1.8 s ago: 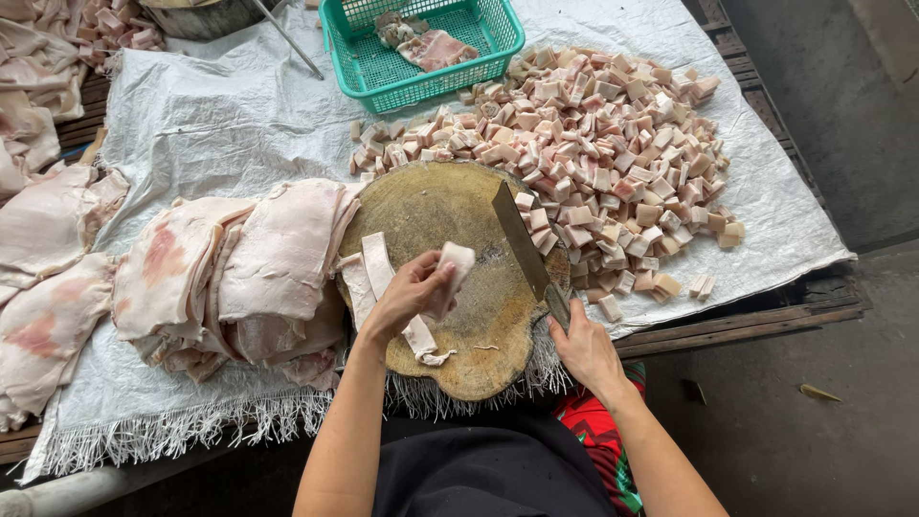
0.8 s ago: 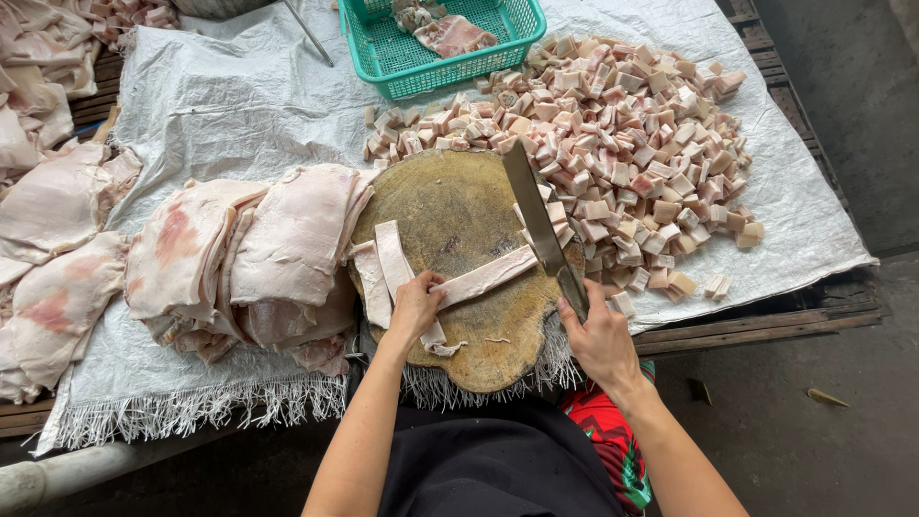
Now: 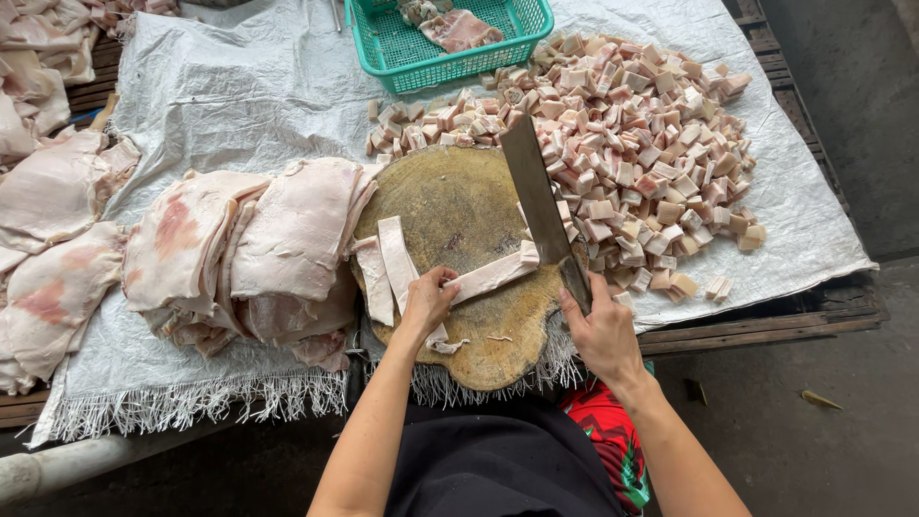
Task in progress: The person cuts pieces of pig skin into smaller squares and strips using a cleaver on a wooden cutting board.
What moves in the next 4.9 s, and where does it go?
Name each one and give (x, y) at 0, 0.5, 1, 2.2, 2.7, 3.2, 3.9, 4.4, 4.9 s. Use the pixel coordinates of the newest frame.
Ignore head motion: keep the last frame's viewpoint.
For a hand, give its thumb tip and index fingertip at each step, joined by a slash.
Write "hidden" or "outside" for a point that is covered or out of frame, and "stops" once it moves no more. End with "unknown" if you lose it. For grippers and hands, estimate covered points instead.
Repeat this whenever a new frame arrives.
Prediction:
steel cleaver: (538, 201) (517, 248) (536, 186) (525, 243) (509, 253) (496, 229) (600, 232) (616, 201) (615, 204)
handful of pig skin squares: (553, 221) (553, 221) (553, 221) (553, 221) (553, 221) (553, 221) (549, 234) (576, 145) hidden
left hand: (457, 286)/(453, 277) (449, 291)/(445, 284) (473, 280)/(467, 273) (478, 275)/(474, 269) (480, 274)/(477, 268) (479, 275)/(476, 270) (540, 295)/(495, 237) (567, 192)/(551, 136) (461, 174)/(463, 156)
right hand: (563, 293)/(575, 279) (543, 315)/(562, 305) (558, 294)/(571, 286) (554, 314)/(565, 311) (537, 327)/(551, 321) (526, 324)/(542, 313) (595, 312)/(619, 304) (605, 266)/(609, 278) (617, 283)/(621, 287)

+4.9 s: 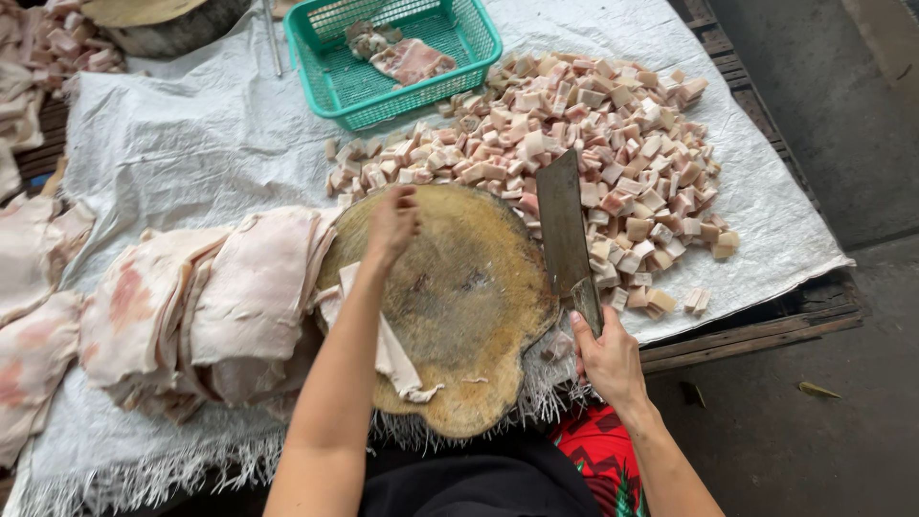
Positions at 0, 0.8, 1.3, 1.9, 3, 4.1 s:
steel cleaver: (564, 234) (539, 277) (537, 274) (496, 276) (494, 227) (471, 286)
smooth pig skin strip: (360, 294) (363, 297) (471, 302) (468, 306) (467, 309) (457, 312)
left hand: (414, 211)/(414, 192) (369, 300)/(375, 295) (439, 321)/(438, 315) (427, 323)/(419, 319) (442, 319)/(437, 314) (443, 313)/(439, 311)
right hand: (573, 316)/(579, 317) (557, 357)/(576, 354) (553, 351)/(571, 345) (522, 343)/(542, 328) (524, 337)/(540, 322) (507, 359)/(525, 355)

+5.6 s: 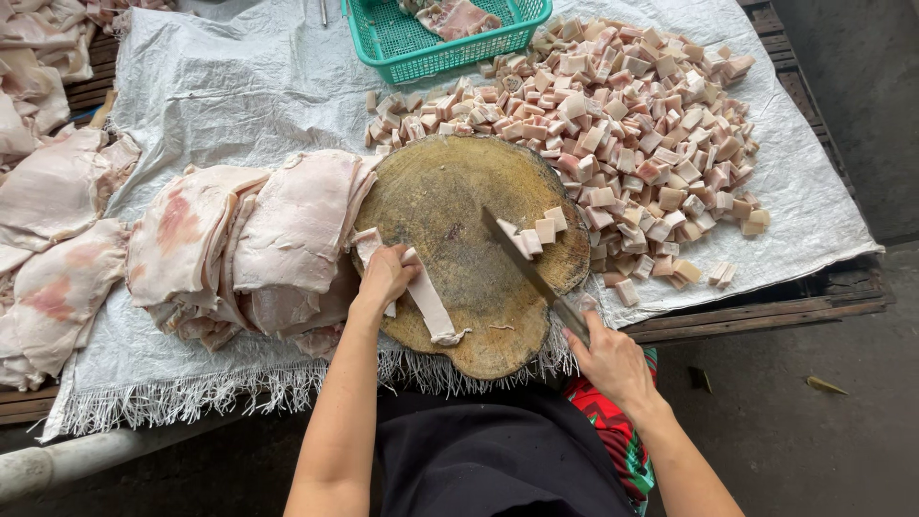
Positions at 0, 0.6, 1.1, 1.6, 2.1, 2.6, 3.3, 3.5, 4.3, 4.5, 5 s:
steel cleaver: (528, 270) (543, 239) (499, 192) (497, 242) (519, 239) (496, 219) (510, 209) (496, 189) (497, 247) (500, 228) (484, 251)
pig skin strip with ragged end: (428, 299) (468, 267) (467, 270) (447, 280) (471, 272) (476, 267) (481, 267) (482, 269) (465, 276) (470, 267) (473, 274)
left hand: (418, 266)/(410, 256) (434, 277)/(430, 268) (443, 285)/(434, 277) (426, 289)/(421, 284) (449, 280)/(444, 272) (456, 277)/(451, 272) (461, 275)/(457, 268) (463, 276)/(456, 269) (451, 277)/(445, 270) (456, 270)/(452, 265) (460, 268)/(455, 263)
right hand: (567, 331)/(580, 318) (570, 312)/(588, 298) (536, 298)/(551, 279) (533, 308)/(551, 300) (547, 308)/(557, 305) (529, 305)/(544, 294) (541, 290)/(554, 284) (527, 298)/(540, 290) (533, 312)/(548, 304) (530, 299)/(543, 295) (514, 317)/(534, 310)

